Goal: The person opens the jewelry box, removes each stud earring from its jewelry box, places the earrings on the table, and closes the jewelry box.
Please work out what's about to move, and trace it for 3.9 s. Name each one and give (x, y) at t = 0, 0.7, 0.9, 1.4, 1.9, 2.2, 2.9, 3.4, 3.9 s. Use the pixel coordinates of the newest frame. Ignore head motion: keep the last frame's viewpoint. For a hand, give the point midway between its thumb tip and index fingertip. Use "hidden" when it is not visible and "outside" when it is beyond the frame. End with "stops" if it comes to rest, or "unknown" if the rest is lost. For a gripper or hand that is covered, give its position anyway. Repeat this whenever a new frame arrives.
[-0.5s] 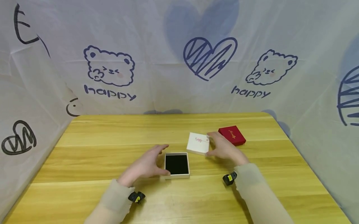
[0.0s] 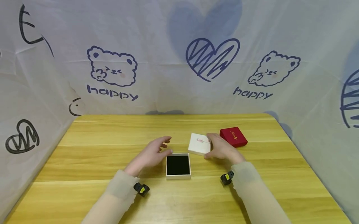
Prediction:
white jewelry box lid: (200, 144) (197, 141) (195, 141) (186, 143) (181, 147) (179, 151) (179, 160) stops
left hand: (171, 142) (171, 138) (172, 137) (172, 139) (171, 145) (169, 150) (168, 159) stops
right hand: (203, 143) (201, 141) (199, 140) (192, 141) (187, 145) (185, 148) (184, 156) stops

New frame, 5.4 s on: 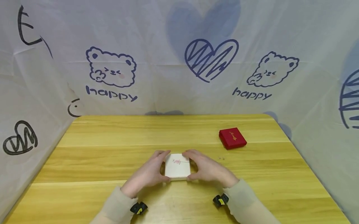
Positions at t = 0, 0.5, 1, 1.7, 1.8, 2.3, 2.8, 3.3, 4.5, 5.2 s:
white jewelry box lid: (178, 167) (178, 167) (172, 160) (153, 147) (150, 145) (140, 141) stops
left hand: (170, 161) (169, 165) (164, 159) (147, 143) (144, 141) (135, 137) (133, 136) (131, 136) (150, 141) (178, 148)
right hand: (183, 162) (184, 165) (177, 160) (159, 147) (156, 145) (147, 141) (146, 141) (146, 141) (184, 141) (219, 134)

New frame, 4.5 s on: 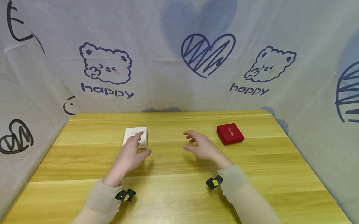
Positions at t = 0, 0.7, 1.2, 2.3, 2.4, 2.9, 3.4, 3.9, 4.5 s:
red jewelry box lid: (230, 133) (230, 133) (230, 133) (228, 133) (226, 133) (221, 134) (215, 134) (211, 134) (198, 132)
left hand: (147, 139) (175, 145) (193, 145) (203, 140) (204, 140) (205, 141) (205, 141) (202, 138) (186, 132)
right hand: (182, 138) (216, 130) (229, 125) (231, 129) (230, 129) (224, 129) (219, 130) (216, 130) (204, 130)

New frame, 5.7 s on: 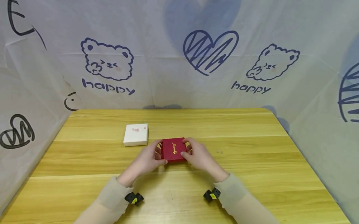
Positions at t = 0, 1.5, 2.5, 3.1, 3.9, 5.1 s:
red jewelry box lid: (174, 150) (175, 156) stops
left hand: (165, 148) (165, 155) (167, 157) (166, 158) (168, 153) (168, 154)
right hand: (180, 145) (181, 149) (179, 155) (171, 157) stops

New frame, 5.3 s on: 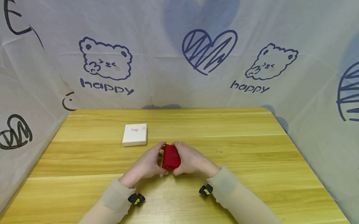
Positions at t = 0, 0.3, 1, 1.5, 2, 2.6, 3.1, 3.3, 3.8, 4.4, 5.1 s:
red jewelry box lid: (174, 156) (173, 156) (174, 156) (175, 156) (175, 156) (175, 155) (175, 156) (176, 155) (183, 148) (192, 135) (192, 134)
right hand: (171, 156) (171, 155) (171, 158) (172, 156) (172, 156) (171, 155) (172, 155) (172, 155) (178, 146) (188, 134) (188, 133)

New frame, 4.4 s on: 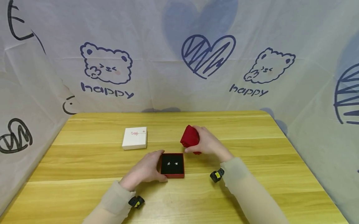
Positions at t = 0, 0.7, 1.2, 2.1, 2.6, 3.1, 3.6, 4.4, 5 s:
right hand: (187, 137) (187, 136) (185, 137) (186, 137) (182, 150) (176, 159) (176, 160) stops

